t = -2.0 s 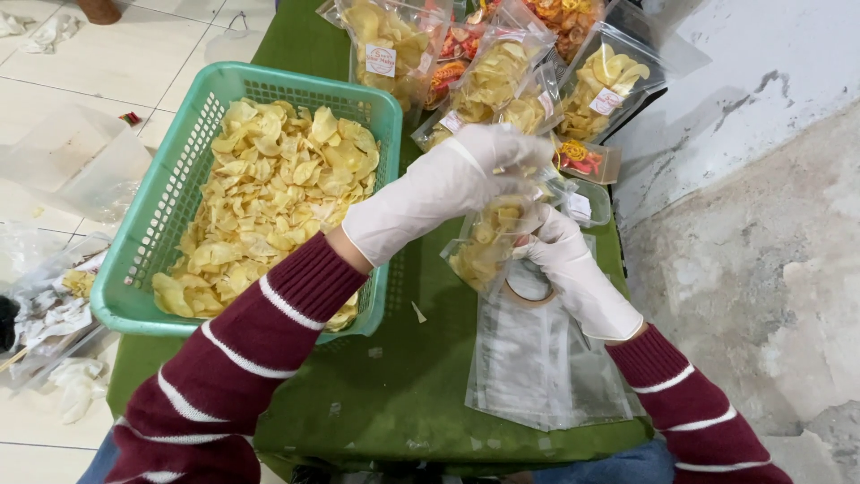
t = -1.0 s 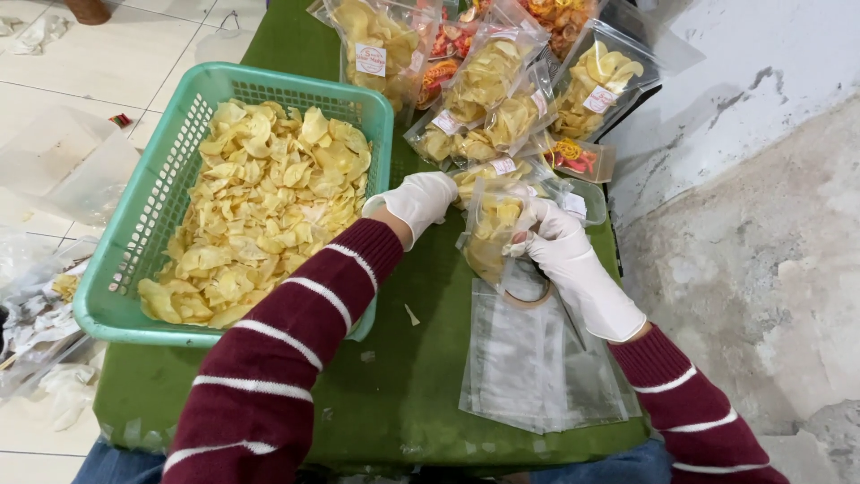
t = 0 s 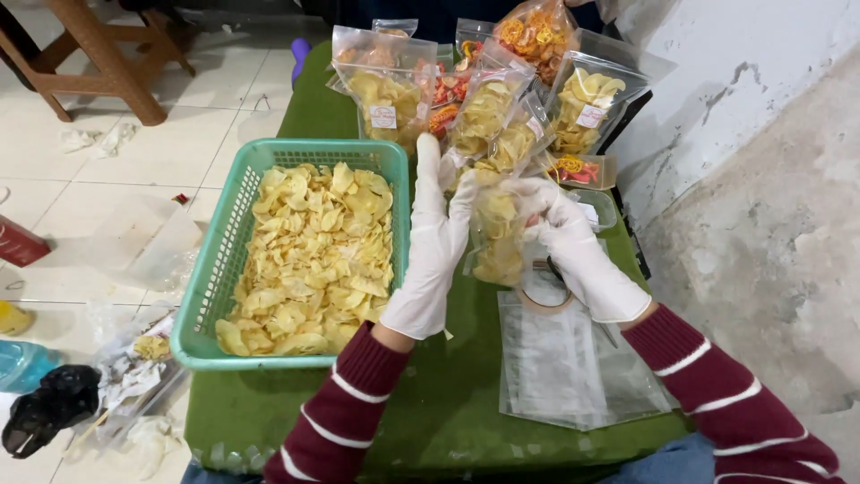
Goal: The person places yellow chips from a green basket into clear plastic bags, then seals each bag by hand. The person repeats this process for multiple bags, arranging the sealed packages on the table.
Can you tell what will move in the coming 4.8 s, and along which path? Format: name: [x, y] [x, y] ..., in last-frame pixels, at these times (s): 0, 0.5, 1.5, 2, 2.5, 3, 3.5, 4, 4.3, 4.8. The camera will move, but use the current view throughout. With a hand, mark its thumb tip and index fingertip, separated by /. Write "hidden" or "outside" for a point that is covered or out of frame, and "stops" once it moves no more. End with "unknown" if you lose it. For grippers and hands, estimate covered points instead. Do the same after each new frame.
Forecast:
clear plastic bag of yellow chips: [499, 231] [472, 228] [468, 242] [470, 238] [472, 240] [471, 238] [476, 238] [458, 239] [462, 246] [468, 263]
left hand: [473, 177]/[424, 131] [451, 215]/[449, 201] [460, 217]/[453, 186] [487, 229]/[465, 193] [484, 229]/[451, 180] [476, 233]/[439, 181] [489, 237]/[452, 185] [463, 216]/[435, 181] [449, 214]/[452, 201] [475, 220]/[472, 211]
right hand: [519, 217]/[516, 198] [493, 212]/[493, 207] [477, 216]/[485, 209] [476, 216]/[486, 188] [476, 215]/[482, 194] [509, 208]/[507, 169] [491, 237]/[496, 223] [461, 231]/[469, 224] [466, 223]/[478, 203] [483, 226]/[486, 221]

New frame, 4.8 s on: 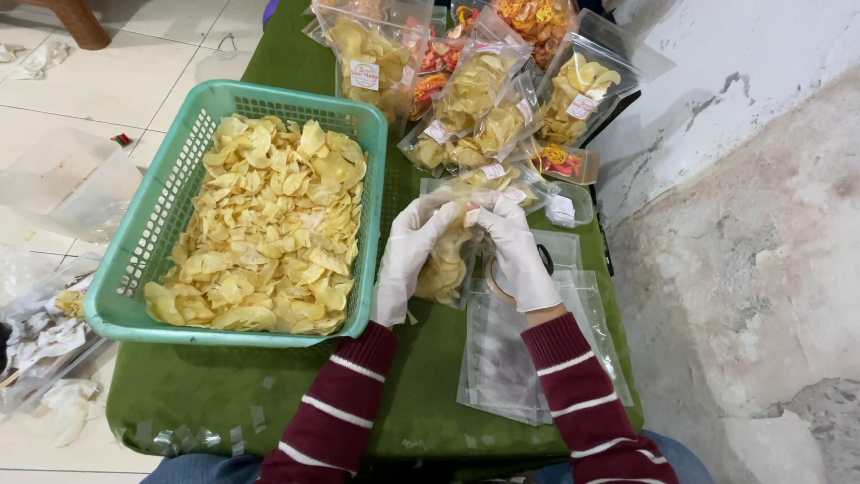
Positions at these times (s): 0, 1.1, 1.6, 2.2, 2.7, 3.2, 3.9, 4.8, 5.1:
clear plastic bag of yellow chips: [447, 249] [446, 253] [445, 246] [452, 215] [466, 202] [451, 220] [454, 209] [460, 215] [477, 219]
left hand: [461, 205]/[459, 194] [466, 205]/[463, 203] [423, 191]/[450, 192] [394, 192]/[392, 151] [391, 192]/[413, 160] [401, 189]/[415, 165] [421, 206]/[428, 206] [473, 219]/[450, 184] [497, 245]/[478, 193]
right hand: [467, 211]/[470, 206] [463, 212]/[468, 213] [468, 209]/[473, 216] [491, 195]/[481, 202] [522, 202]/[512, 207] [491, 195]/[482, 204] [464, 211]/[468, 206] [477, 200]/[517, 161] [526, 189]/[504, 197]

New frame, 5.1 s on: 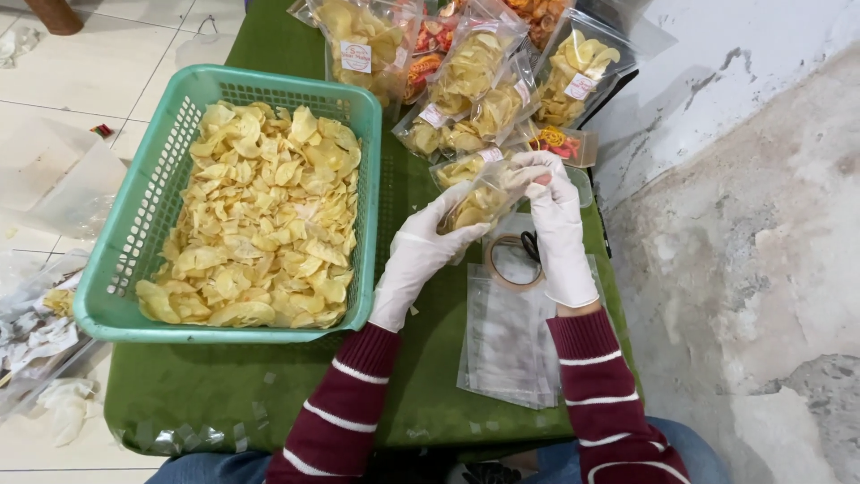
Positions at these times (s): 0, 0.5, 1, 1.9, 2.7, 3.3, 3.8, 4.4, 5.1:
clear plastic bag of yellow chips: [481, 204] [481, 208] [477, 218] [470, 207] [474, 189] [462, 207] [447, 211] [450, 211] [458, 212]
left hand: [503, 231]/[481, 178] [488, 232]/[478, 184] [491, 243]/[486, 196] [484, 207]/[466, 173] [413, 188]/[411, 149] [416, 186]/[417, 154] [438, 180]/[446, 178] [459, 200]/[449, 177] [461, 201]/[454, 195]
right hand: [532, 172]/[508, 181] [510, 192]/[503, 192] [489, 203]/[492, 203] [513, 163]/[532, 137] [515, 182]/[509, 186] [471, 204]/[470, 209] [450, 221]/[465, 188] [455, 215]/[460, 192] [469, 198]/[474, 192]

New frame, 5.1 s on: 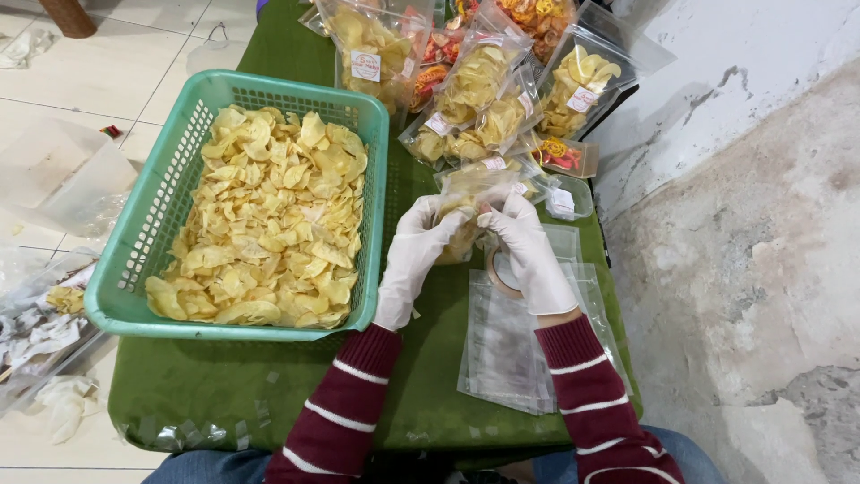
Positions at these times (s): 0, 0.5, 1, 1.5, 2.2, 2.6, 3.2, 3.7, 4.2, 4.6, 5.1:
clear plastic bag of yellow chips: [464, 218] [457, 225] [466, 221] [472, 240] [469, 255] [466, 252] [464, 257] [450, 258] [473, 250] stops
left hand: [467, 207]/[460, 201] [467, 210]/[463, 204] [462, 207]/[446, 185] [487, 230]/[477, 202] [480, 226]/[481, 221] [463, 223]/[468, 224] [466, 224]/[469, 231] [459, 222]/[461, 225] [499, 266]/[486, 205] [509, 264]/[499, 206] [504, 261]/[494, 205]
right hand: [475, 205]/[480, 198] [466, 219]/[473, 200] [506, 191]/[514, 156] [506, 201]/[500, 202] [493, 221]/[486, 232] [523, 205]/[519, 208] [495, 219]/[495, 224] [496, 215]/[480, 212] [516, 196]/[499, 206] [517, 203]/[511, 202] [526, 218]/[512, 206]

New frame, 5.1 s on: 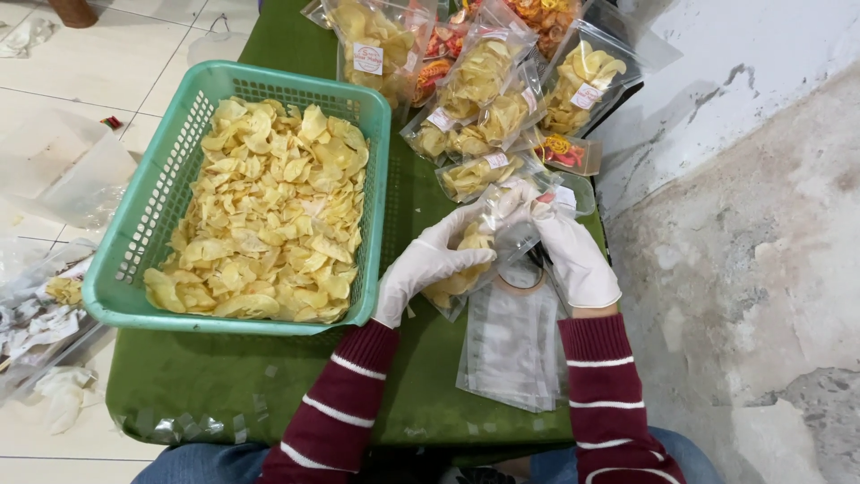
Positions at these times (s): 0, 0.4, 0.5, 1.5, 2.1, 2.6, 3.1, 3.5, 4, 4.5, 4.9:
clear plastic bag of yellow chips: [473, 247] [474, 243] [477, 232] [490, 210] [462, 221] stops
handful of yellow chips: hidden hidden hidden hidden hidden hidden [374, 155] [481, 124] hidden hidden hidden
left hand: [504, 258]/[496, 201] [499, 248]/[486, 196] [493, 237]/[475, 188] [530, 196]/[465, 130] [281, 258]/[308, 189] [296, 247]/[296, 220] [366, 173]/[373, 159] [481, 151]/[489, 132] [467, 150]/[449, 133] [472, 117]/[471, 123] [476, 129]/[476, 118]
right hand: [527, 215]/[514, 203] [506, 196]/[494, 187] [526, 180]/[530, 168] [495, 185]/[496, 192] [489, 195]/[493, 199] stops

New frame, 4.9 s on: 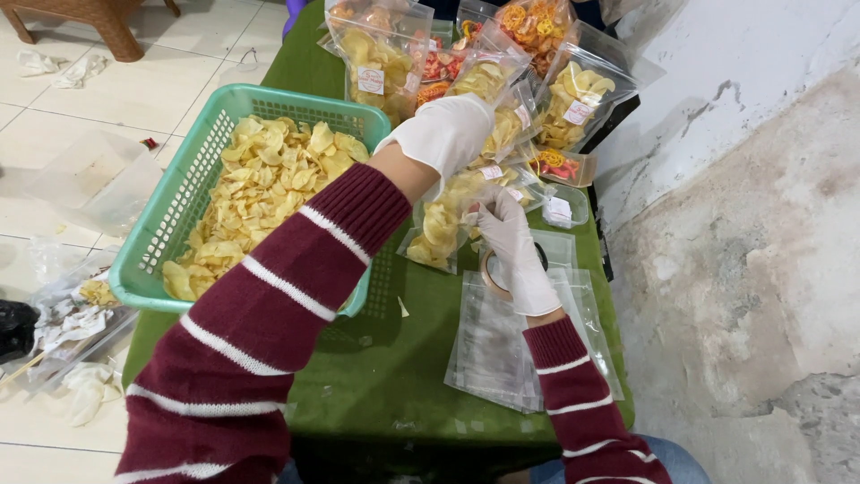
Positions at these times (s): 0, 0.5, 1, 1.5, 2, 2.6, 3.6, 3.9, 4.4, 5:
left hand: [466, 143]/[467, 133] [482, 184]/[481, 172] [473, 167]/[476, 160] [472, 169]/[467, 165] [475, 184]/[472, 172] [429, 139]/[414, 141] [232, 287]/[249, 229] [235, 264]/[245, 243] [274, 174]/[275, 163] [465, 157]/[465, 150]
right hand: [467, 203]/[473, 205] [465, 201]/[469, 204] [466, 198]/[470, 199] [466, 198]/[469, 203] [463, 195]/[466, 197] [486, 212]/[474, 207] [468, 202]/[468, 205] stops

